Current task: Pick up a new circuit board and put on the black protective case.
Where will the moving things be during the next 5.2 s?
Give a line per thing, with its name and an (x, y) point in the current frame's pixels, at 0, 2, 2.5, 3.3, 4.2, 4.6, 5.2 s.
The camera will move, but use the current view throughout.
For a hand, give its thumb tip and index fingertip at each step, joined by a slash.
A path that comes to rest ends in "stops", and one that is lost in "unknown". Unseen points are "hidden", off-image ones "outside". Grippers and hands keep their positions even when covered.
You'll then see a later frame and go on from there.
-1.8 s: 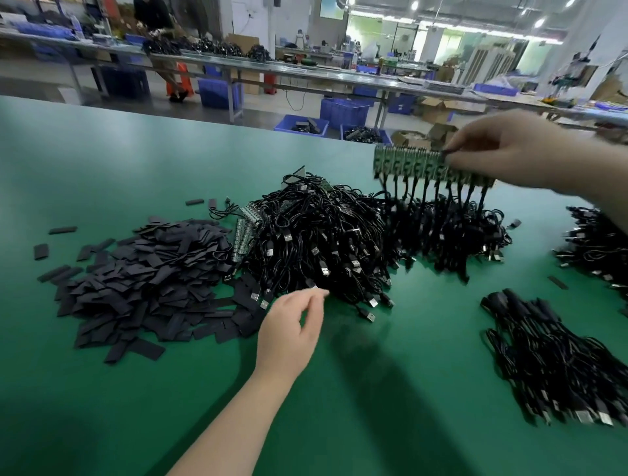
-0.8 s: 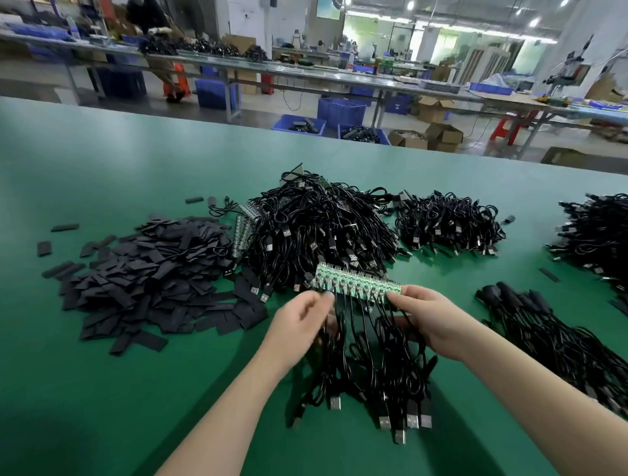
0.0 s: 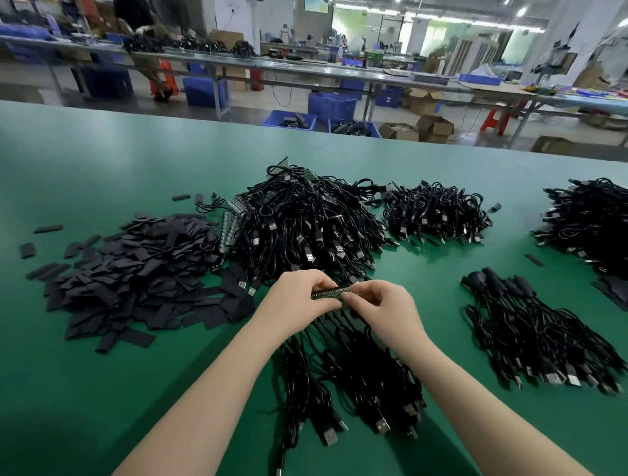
small circuit board with USB cable: hidden hidden hidden (324, 284) (339, 292) stops
black protective sleeve: hidden hidden hidden (380, 282) (353, 293) (359, 294) (366, 292)
right hand: (341, 293)/(343, 294) (235, 302)/(227, 286) (224, 299)/(217, 302) (379, 278)/(381, 269) (357, 293)/(357, 284) (352, 301)/(354, 283) (360, 292)/(362, 291)

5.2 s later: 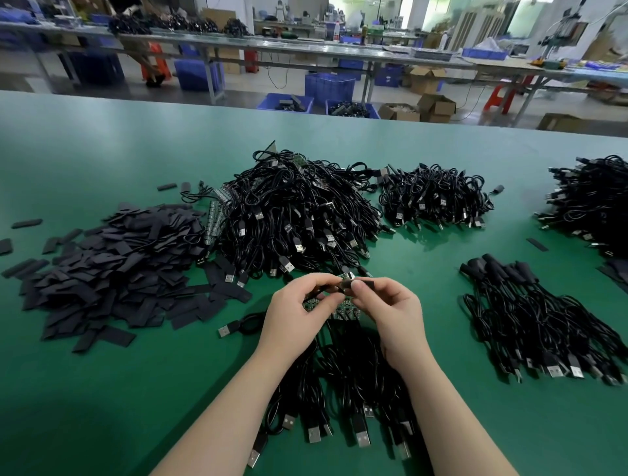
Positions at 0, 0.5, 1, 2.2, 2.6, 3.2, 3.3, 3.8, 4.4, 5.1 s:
left hand: (342, 294)/(344, 280) (340, 293)/(340, 273) (330, 286)/(336, 280) (332, 291)/(337, 279) stops
right hand: (351, 285)/(352, 284) (361, 281)/(358, 284) (362, 281)/(359, 281) (352, 288)/(355, 283) (351, 288)/(355, 280) (350, 290)/(354, 280) (348, 292)/(351, 279) (350, 290)/(353, 281) (350, 293)/(353, 283) (343, 296)/(346, 287)

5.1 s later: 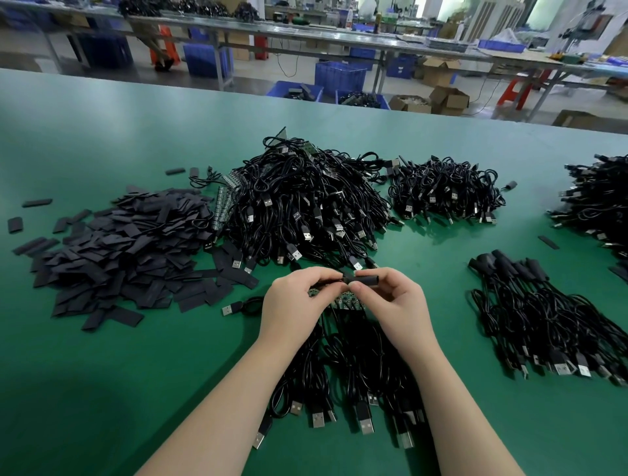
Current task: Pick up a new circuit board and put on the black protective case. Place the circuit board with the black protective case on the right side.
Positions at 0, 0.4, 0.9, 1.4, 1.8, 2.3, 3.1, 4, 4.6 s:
small circuit board with USB cable: (341, 281) (341, 277) (345, 279) (348, 279) (338, 272) (340, 274) (434, 294) (479, 317) (454, 275)
black protective sleeve: (362, 280) (362, 276) (364, 276) (366, 275) (350, 265) (352, 268) (463, 236) (449, 269) (447, 266)
left hand: (342, 283)/(343, 271) (340, 281)/(347, 269) (342, 281)/(345, 275) (343, 285)/(348, 275) (335, 276)/(336, 263) (334, 279)/(339, 267) (320, 265)/(326, 246) (335, 288)/(335, 274) (343, 288)/(338, 273)
right hand: (350, 285)/(354, 277) (352, 281)/(353, 272) (352, 279)/(351, 274) (353, 279)/(350, 277) (355, 275)/(368, 245) (348, 276)/(352, 255) (468, 243)/(459, 247) (349, 295)/(362, 284) (411, 273)/(422, 269)

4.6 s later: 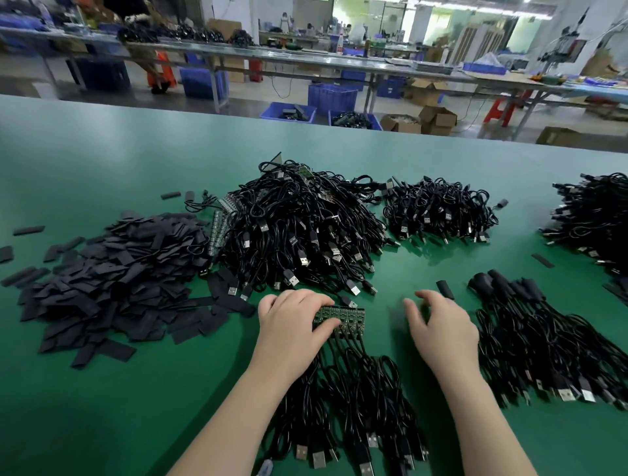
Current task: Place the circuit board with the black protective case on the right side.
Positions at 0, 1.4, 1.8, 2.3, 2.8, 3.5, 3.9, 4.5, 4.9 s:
green circuit board strip with cables: (343, 375) (343, 383) (343, 386) (340, 382) (343, 380) (319, 341) (330, 379) stops
small circuit board with USB cable: (451, 298) (480, 338) stops
black protective sleeve: (444, 290) (468, 291) stops
small circuit board with USB cable: hidden (354, 312) (352, 314) (396, 325) (570, 329) (409, 282) (338, 289) (341, 294) (336, 295)
left hand: (341, 314)/(335, 298) (346, 313)/(347, 307) (343, 313)/(344, 310) (340, 308)/(339, 306) (342, 312)/(343, 296) (413, 375)/(402, 368) (332, 269)/(332, 242) (338, 295)/(340, 277) (337, 296)/(336, 286)
right hand: (409, 296)/(419, 291) (349, 317)/(353, 312) (349, 316)/(351, 315) (407, 295)/(407, 295) outside/(599, 324) (440, 223)/(446, 222) (349, 285)/(351, 280) (189, 305)/(190, 272) (163, 306)/(150, 298)

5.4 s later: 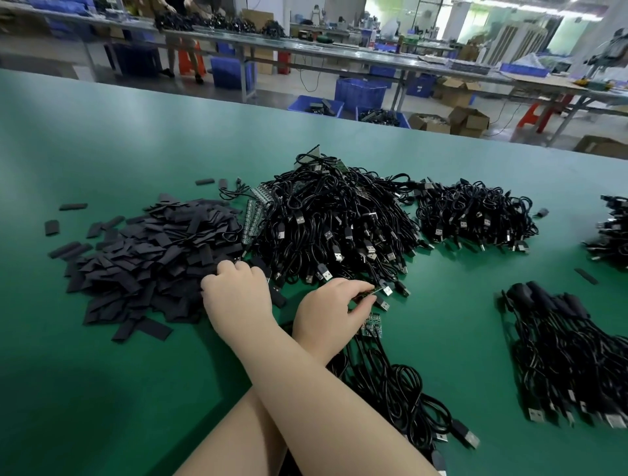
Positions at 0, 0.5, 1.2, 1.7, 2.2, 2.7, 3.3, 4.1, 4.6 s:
small circuit board with USB cable: (369, 292) (362, 293) (368, 307) (367, 300) (376, 298) stops
black protective sleeve: hidden (403, 258) (392, 301) (397, 301) (408, 298) (408, 297) (402, 298) stops
left hand: (370, 294)/(369, 283) (370, 295)/(369, 285) (384, 314)/(384, 294) (374, 305)/(378, 292) (377, 304)/(384, 291) (373, 301)/(381, 288) (374, 304)/(383, 287) (372, 306)/(385, 295) (375, 306)/(384, 296)
right hand: (218, 291)/(214, 291) (402, 250)/(407, 235) (395, 296)/(400, 289) (388, 300)/(386, 285) (394, 298)/(397, 296) (393, 298)/(400, 300) (391, 301)/(394, 294) stops

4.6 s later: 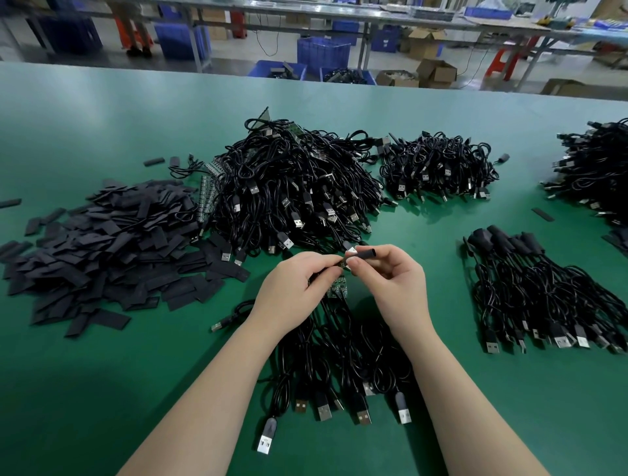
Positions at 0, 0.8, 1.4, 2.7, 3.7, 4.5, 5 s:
left hand: (336, 267)/(346, 256) (338, 265)/(346, 243) (338, 266)/(345, 245) (337, 266)/(347, 247) (338, 269)/(349, 259) stops
right hand: (349, 263)/(354, 254) (356, 256)/(360, 245) (352, 263)/(359, 257) (345, 264)/(346, 257) (349, 268)/(349, 264) (345, 270)/(344, 264) (352, 261)/(350, 246)

